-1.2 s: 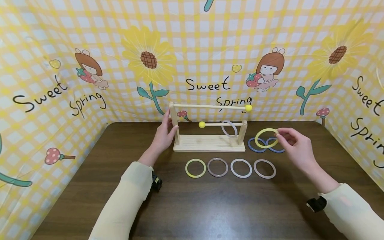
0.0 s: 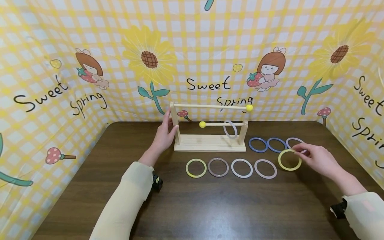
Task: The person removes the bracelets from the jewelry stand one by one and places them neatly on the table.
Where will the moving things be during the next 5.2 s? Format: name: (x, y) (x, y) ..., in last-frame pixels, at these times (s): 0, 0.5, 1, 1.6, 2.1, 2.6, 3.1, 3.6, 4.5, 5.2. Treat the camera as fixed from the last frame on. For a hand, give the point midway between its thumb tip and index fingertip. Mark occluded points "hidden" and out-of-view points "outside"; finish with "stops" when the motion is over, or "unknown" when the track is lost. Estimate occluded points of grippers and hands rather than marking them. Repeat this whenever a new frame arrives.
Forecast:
yellow bangle bracelet: (290, 160) (290, 166) stops
lavender bangle bracelet: (230, 129) (230, 129) (230, 129) (230, 129) (230, 129) (230, 129) (230, 129) (231, 129) (216, 130) (208, 128)
right hand: (285, 152) (283, 157) (281, 160) (277, 149) (258, 139) (242, 134) (228, 134) (225, 133) (211, 132) (204, 130)

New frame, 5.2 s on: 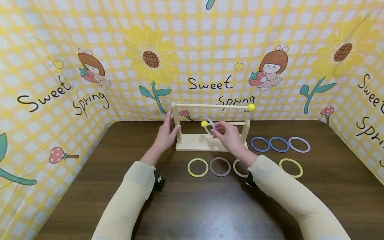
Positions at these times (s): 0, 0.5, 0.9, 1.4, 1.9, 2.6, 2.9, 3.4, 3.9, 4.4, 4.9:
lavender bangle bracelet: (209, 127) (205, 128) (207, 137) (220, 141) (244, 141) (282, 144) (295, 147) (312, 154) (317, 164) (315, 166) (313, 166)
right hand: (205, 129) (203, 130) (207, 135) (219, 137) (244, 135) (283, 138) (295, 140) (310, 146) (312, 154) (307, 157) (304, 158)

